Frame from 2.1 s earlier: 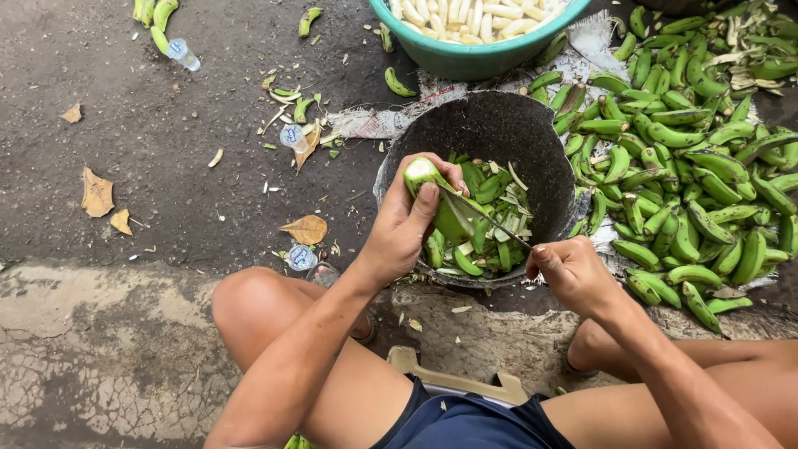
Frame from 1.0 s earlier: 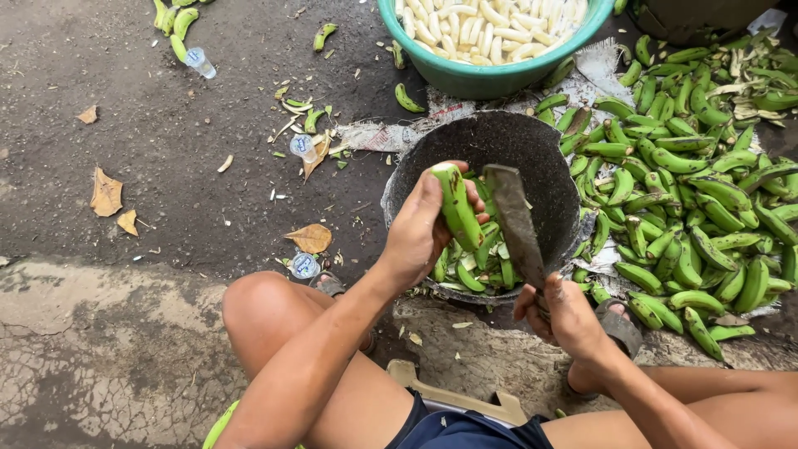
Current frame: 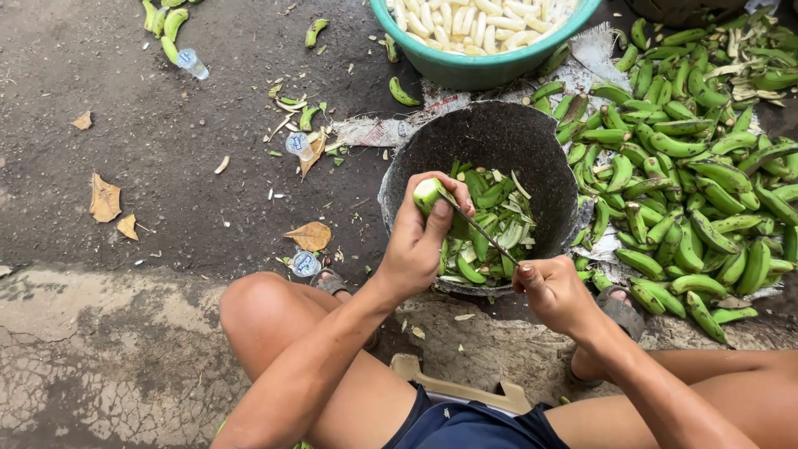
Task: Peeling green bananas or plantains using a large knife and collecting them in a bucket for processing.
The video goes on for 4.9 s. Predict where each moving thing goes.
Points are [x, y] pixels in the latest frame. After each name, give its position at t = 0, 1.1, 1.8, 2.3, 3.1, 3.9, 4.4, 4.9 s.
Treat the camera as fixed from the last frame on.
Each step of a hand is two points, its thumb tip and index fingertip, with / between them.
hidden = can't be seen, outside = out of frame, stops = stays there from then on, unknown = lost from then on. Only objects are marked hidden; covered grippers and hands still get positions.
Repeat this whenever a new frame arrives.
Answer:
large knife: [486, 234] [493, 230] [513, 210] [503, 228] [494, 231] [495, 239] [483, 228] [484, 229]
green banana: [439, 205] [450, 209] [457, 202] [462, 208] [445, 195] stops
left hand: [445, 200]/[458, 190] [430, 189]/[454, 180] [443, 177]/[467, 155] [460, 197]/[480, 178] [438, 169]/[450, 164] [454, 199]/[457, 182] [446, 188]/[463, 181] [431, 183]/[452, 179]
right hand: [520, 263]/[519, 299] [535, 246]/[535, 290] [555, 241]/[540, 298] [547, 250]/[536, 305] [532, 262]/[516, 321] [527, 271]/[516, 319] [515, 261]/[516, 310] [517, 261]/[527, 301]

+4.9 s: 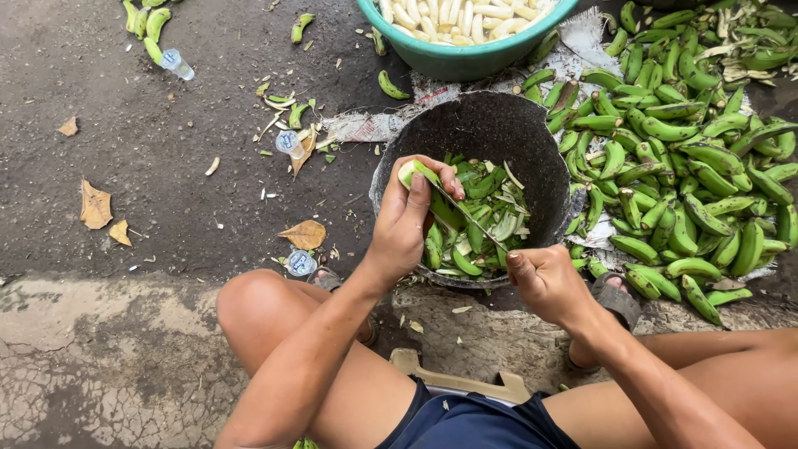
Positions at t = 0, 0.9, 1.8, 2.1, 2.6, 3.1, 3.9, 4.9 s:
large knife: [475, 222] [460, 206] [482, 210] [482, 211] [480, 206] [482, 201] [482, 220] [484, 212]
green banana: [430, 192] [417, 181] [439, 190] [438, 191] [434, 197] [420, 204] [424, 193] [425, 192]
left hand: [416, 178]/[438, 173] [399, 173]/[426, 156] [418, 168]/[453, 170] [415, 172]/[448, 173] [439, 186]/[451, 181] [431, 169]/[452, 178] [428, 175]/[442, 153] [435, 180]/[452, 172]
right hand: [509, 254]/[520, 293] [497, 235]/[493, 300] [532, 236]/[546, 277] [525, 235]/[536, 279] [529, 235]/[549, 282] [526, 230]/[559, 279] [527, 259]/[508, 305] [532, 242]/[524, 299]

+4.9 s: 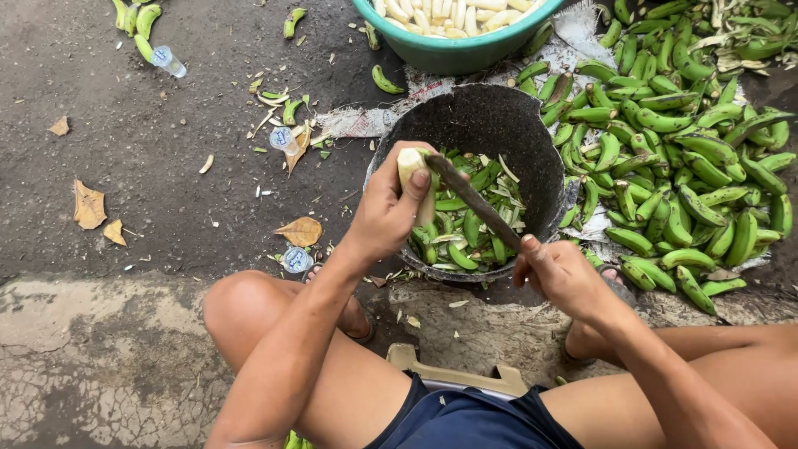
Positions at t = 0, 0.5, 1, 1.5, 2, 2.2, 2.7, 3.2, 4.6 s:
large knife: [478, 203] [459, 204] [486, 205] [427, 263] [455, 213] [450, 242] [443, 226] [484, 159] [494, 157]
green banana: [416, 182] [426, 181] [432, 190] [434, 200] [455, 226] [452, 204] [458, 222] [456, 241] [450, 241]
left hand: [426, 169]/[443, 162] [409, 160]/[432, 146] [408, 153]/[458, 143] [403, 165]/[437, 175] [433, 169]/[471, 185] [432, 169]/[473, 178] [448, 178]/[486, 179] [456, 191]/[488, 209] [439, 206]/[467, 224]
right hand: [526, 233]/[518, 290] [492, 242]/[487, 299] [533, 229]/[541, 271] [472, 293]/[510, 292] [506, 244]/[536, 262] [501, 268]/[538, 280] [495, 254]/[527, 270] [524, 202]/[532, 259] [531, 208]/[534, 258]

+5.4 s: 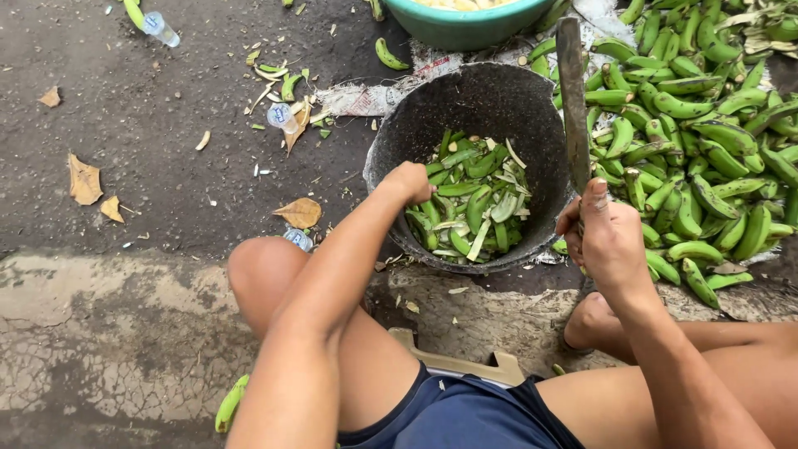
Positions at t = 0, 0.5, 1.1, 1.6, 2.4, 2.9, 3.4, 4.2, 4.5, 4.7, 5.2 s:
large knife: [575, 115] [578, 118] [614, 101] [524, 157] [460, 225] [501, 162] [461, 229] [493, 175] [493, 190] [487, 209] [490, 221]
green banana: hidden hidden hidden [486, 191] [480, 205] [439, 178] [476, 196] [465, 218] [429, 171] [410, 176] [419, 183]
left hand: [436, 190]/[420, 182] [418, 186]/[413, 184] [432, 209]/[416, 187] [503, 218]/[494, 215] [476, 230]/[476, 239] [457, 183]/[441, 171] [463, 232]/[471, 235] [482, 246]/[468, 209] [433, 185]/[443, 158] [436, 181]/[435, 166] [451, 197]/[426, 165]
right hand: [601, 177]/[556, 236] [603, 182]/[561, 240] [628, 184]/[578, 234] [540, 223]/[555, 237] [502, 236]/[537, 255] [545, 193]/[524, 251] [510, 246]/[549, 256] [532, 192]/[556, 237] [537, 217]/[508, 279] [526, 232]/[504, 287] [524, 243]/[509, 293]

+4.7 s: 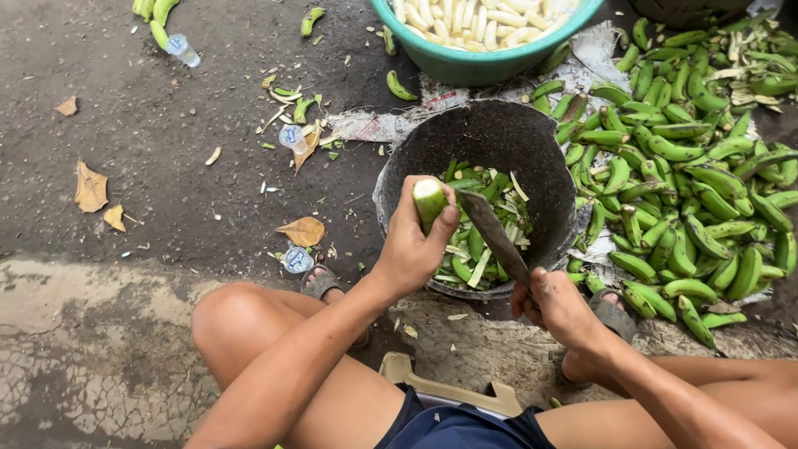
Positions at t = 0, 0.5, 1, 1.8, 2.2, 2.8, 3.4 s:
large knife: [496, 239] [499, 251] [483, 231] [476, 229] [480, 223] [564, 158] [524, 220]
green banana: [430, 205] [442, 212] [443, 207] [444, 205] [446, 206] [517, 237] [450, 206]
left hand: [456, 210]/[453, 196] [473, 228]/[449, 196] [423, 196]/[461, 197] [396, 164]/[445, 181] [394, 174]/[445, 184] [516, 223]/[509, 192] [442, 178]/[451, 159]
right hand: [534, 264]/[511, 317] [533, 275]/[515, 323] [519, 259]/[511, 310] [515, 254]/[520, 307] [519, 254]/[504, 316] [508, 257]/[517, 263] [564, 267]/[509, 299]

